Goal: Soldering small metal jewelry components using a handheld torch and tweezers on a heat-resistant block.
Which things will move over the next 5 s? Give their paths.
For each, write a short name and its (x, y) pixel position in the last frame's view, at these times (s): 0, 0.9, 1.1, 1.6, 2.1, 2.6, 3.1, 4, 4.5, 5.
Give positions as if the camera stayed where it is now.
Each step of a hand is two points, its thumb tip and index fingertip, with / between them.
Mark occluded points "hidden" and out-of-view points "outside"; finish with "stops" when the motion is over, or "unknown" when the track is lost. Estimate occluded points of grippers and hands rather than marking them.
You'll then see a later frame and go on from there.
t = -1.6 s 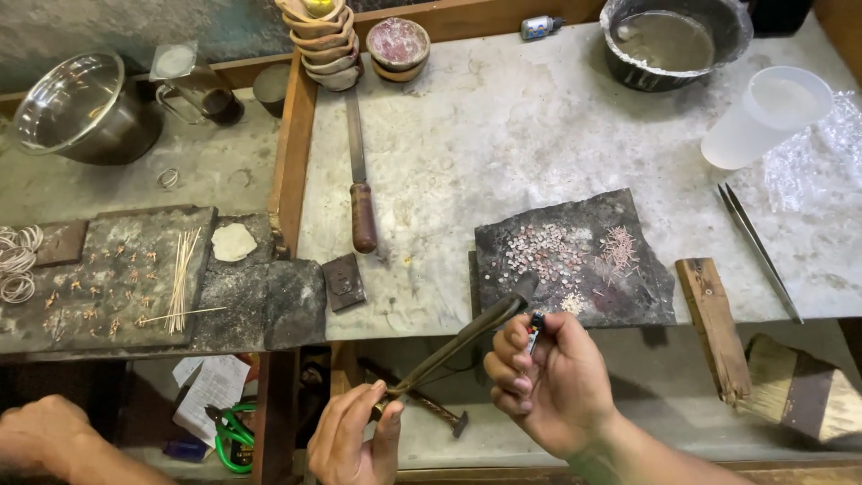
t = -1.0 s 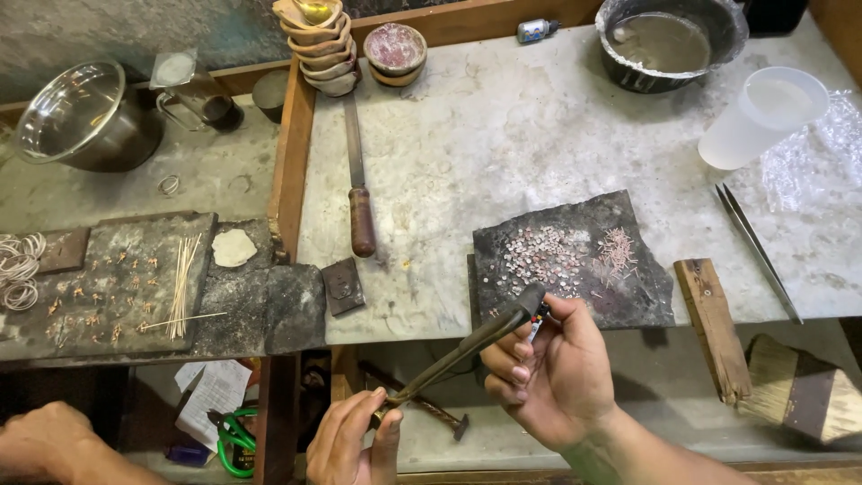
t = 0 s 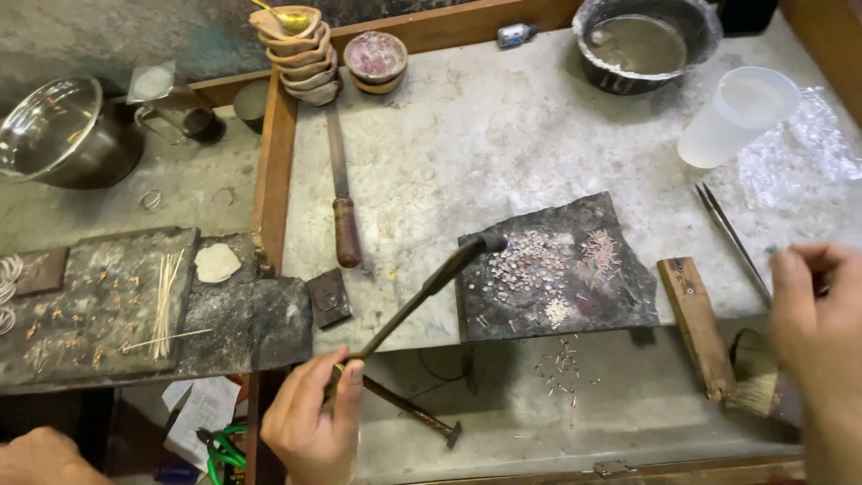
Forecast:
handheld gas soldering torch: (411, 307) (396, 260) (389, 259) (389, 262) (387, 263) (386, 264) (387, 264) (403, 331) (423, 360) (426, 361)
colorful dotted lighter: (642, 296) (802, 252) stops
long steel tweezers: (742, 251) (785, 220) (793, 213) (578, 390) (579, 387) (612, 385) (607, 353) (615, 377) (601, 370) (599, 368)
left hand: (356, 364)/(344, 351) (358, 314)/(346, 307) (350, 313)/(340, 307) (350, 313)/(341, 307) (347, 314)/(339, 308) (346, 315)/(338, 309) (345, 314)/(339, 308) (339, 374)/(328, 358) (360, 393)/(352, 374) (366, 393)/(356, 372)

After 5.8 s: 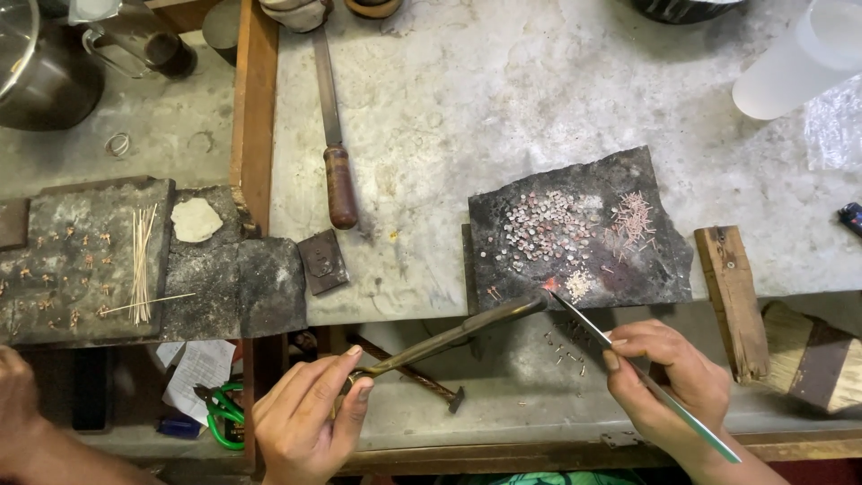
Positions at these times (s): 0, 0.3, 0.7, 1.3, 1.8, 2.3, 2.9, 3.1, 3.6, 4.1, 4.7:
handheld gas soldering torch: (434, 344) (434, 343) (423, 334) (427, 335) (423, 334) (422, 336) (416, 332) (415, 331) (426, 330) (429, 330) (449, 326)
long steel tweezers: (645, 377) (643, 377) (639, 381) (623, 392) (651, 387) (635, 379) (669, 364) (679, 362) (705, 386) (725, 397) (746, 365)
left hand: (368, 378)/(357, 351) (367, 376)/(357, 352) (349, 377)/(339, 352) (360, 375)/(349, 351) (348, 378)/(338, 352) (351, 377)/(341, 353) (342, 378)/(332, 353) (342, 377)/(331, 353) (353, 372)/(343, 348) (355, 370)/(345, 349) (377, 369)/(367, 345)
right hand: (608, 351)/(618, 349) (607, 351)/(615, 346) (604, 359)/(612, 351) (591, 374)/(595, 367) (609, 367)/(617, 358) (605, 363)/(609, 354) (636, 350)/(643, 339) (647, 350)/(646, 336) (675, 365)/(684, 351) (682, 375)/(693, 362) (687, 352)/(692, 334)

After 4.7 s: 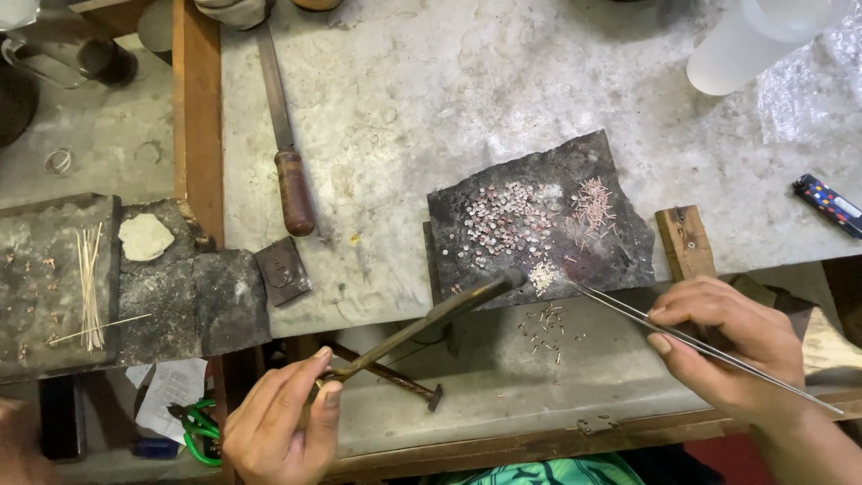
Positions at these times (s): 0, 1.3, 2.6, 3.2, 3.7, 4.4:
handheld gas soldering torch: (411, 330) (378, 325) (350, 317) (355, 324) (413, 327) (433, 325)
long steel tweezers: (706, 348) (722, 349) (646, 344) (735, 299) (707, 344) (711, 338)
left hand: (336, 381)/(326, 356) (302, 388)/(295, 358) (285, 385)/(278, 358) (292, 386)/(287, 360) (337, 377)/(328, 347) (356, 373)/(347, 341)
right hand: (649, 338)/(653, 320) (659, 326)/(664, 315) (586, 334)/(590, 320) (665, 302)/(669, 291) (655, 331)/(665, 316) (659, 325)/(667, 310)

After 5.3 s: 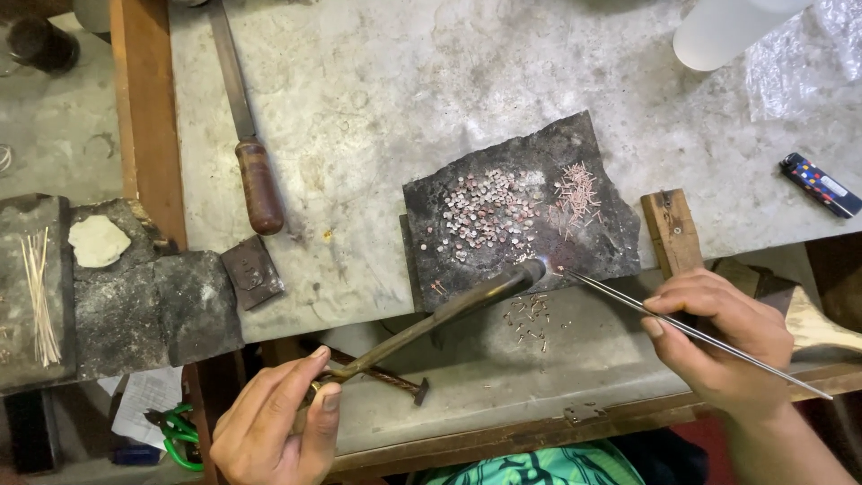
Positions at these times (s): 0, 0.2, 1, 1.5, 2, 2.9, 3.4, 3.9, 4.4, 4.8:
handheld gas soldering torch: (419, 329) (418, 330) (421, 331) (423, 331) (438, 332) (455, 328) stops
long steel tweezers: (700, 335) (696, 341) (689, 339) (703, 342) (704, 340) (711, 342) (711, 341) (712, 339) stops
left hand: (334, 384)/(324, 352) (332, 385)/(323, 355) (335, 386)/(325, 354) (339, 388)/(328, 355) (358, 382)/(346, 352) (371, 378)/(361, 351) (375, 381)/(364, 349) (377, 377)/(364, 353) (377, 380)/(366, 348) (377, 377)/(368, 346)
right hand: (647, 317)/(652, 308) (635, 328)/(640, 311) (630, 323)/(638, 308) (639, 326)/(646, 310) (646, 327)/(657, 311) (650, 326)/(660, 315) (652, 326)/(662, 315) (650, 326)/(663, 315) (659, 325)/(671, 313) (660, 324)/(672, 312)

